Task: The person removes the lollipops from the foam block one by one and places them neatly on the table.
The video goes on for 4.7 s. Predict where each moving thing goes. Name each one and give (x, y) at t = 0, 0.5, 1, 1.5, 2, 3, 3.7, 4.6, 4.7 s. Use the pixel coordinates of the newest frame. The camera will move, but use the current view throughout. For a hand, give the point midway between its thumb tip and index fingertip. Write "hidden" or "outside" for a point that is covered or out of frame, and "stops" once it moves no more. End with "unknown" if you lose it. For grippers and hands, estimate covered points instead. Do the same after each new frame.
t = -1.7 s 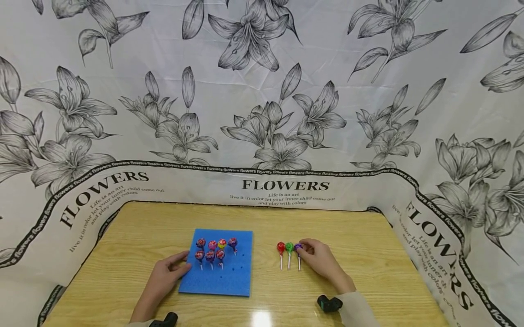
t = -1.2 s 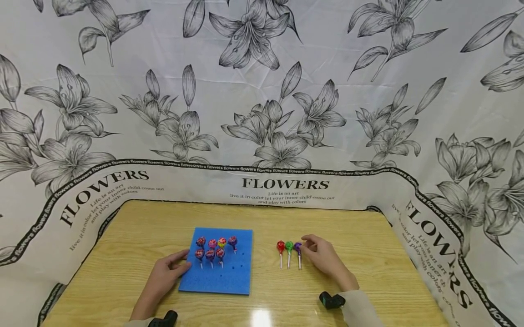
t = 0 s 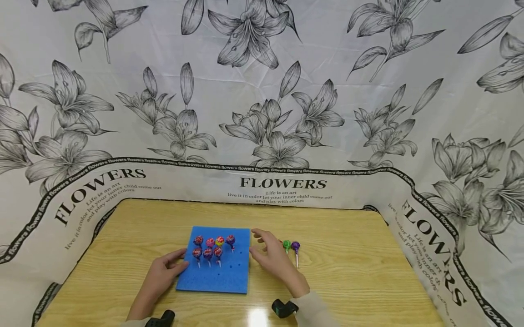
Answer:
purple lollipop: (231, 241) (231, 241) (231, 240) (231, 240) (232, 240) (267, 225) (301, 232) (313, 245) (312, 246)
right hand: (260, 237) (244, 241) (238, 238) (237, 239) (239, 237) (274, 222) (307, 228) (319, 240) (319, 241)

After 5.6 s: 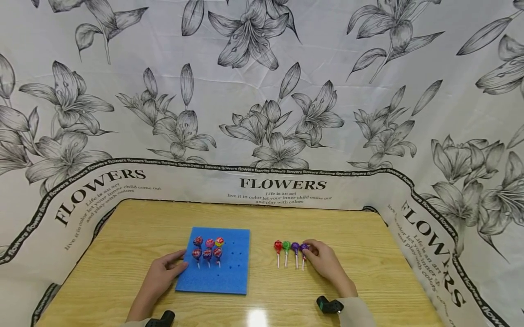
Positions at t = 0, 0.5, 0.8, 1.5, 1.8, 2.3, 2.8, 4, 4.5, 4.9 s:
right hand: (311, 245) (310, 246) (310, 245) (311, 241) (306, 234) (282, 233) (259, 238) (233, 254) (228, 258) (224, 256)

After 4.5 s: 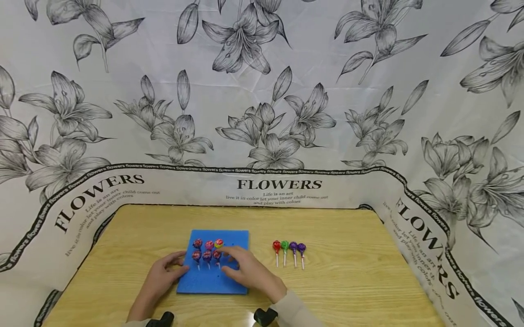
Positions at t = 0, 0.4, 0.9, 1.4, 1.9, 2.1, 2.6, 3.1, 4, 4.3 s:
purple lollipop: (217, 257) (217, 256) (218, 257) (219, 257) (219, 257) (220, 256) (222, 249) (244, 244) (284, 243) (295, 244)
right hand: (228, 258) (224, 256) (224, 256) (223, 256) (225, 254) (225, 253) (228, 248) (249, 241) (290, 240) (300, 242)

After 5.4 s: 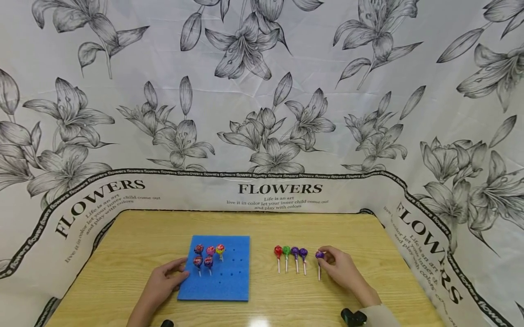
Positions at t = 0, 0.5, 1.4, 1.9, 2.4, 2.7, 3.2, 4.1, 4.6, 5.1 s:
purple lollipop: (319, 257) (316, 257) (312, 253) stops

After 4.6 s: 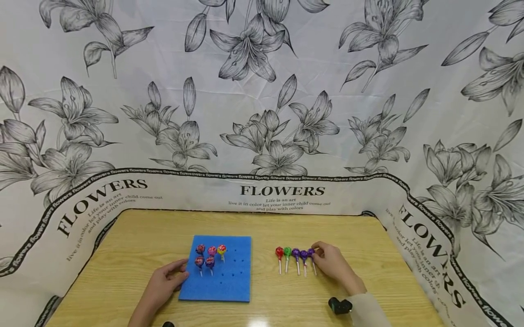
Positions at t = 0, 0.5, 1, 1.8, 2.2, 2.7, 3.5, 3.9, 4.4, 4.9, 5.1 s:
right hand: (319, 250) (321, 252) (322, 245) (305, 228) (272, 239) (246, 250) (233, 248) (230, 248) (228, 250) (230, 246) (235, 240)

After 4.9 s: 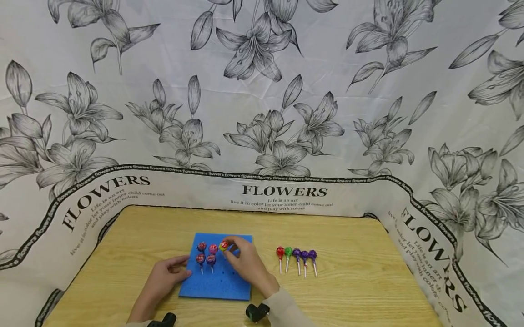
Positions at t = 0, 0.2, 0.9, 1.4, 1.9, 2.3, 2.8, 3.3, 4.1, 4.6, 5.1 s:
yellow lollipop: (224, 246) (230, 240) (263, 236) (295, 237) (321, 240) (331, 244) (333, 254) (325, 259) (321, 256) stops
right hand: (231, 245) (237, 240) (269, 236) (301, 237) (327, 238) (338, 241) (341, 251) (332, 256) (328, 254) stops

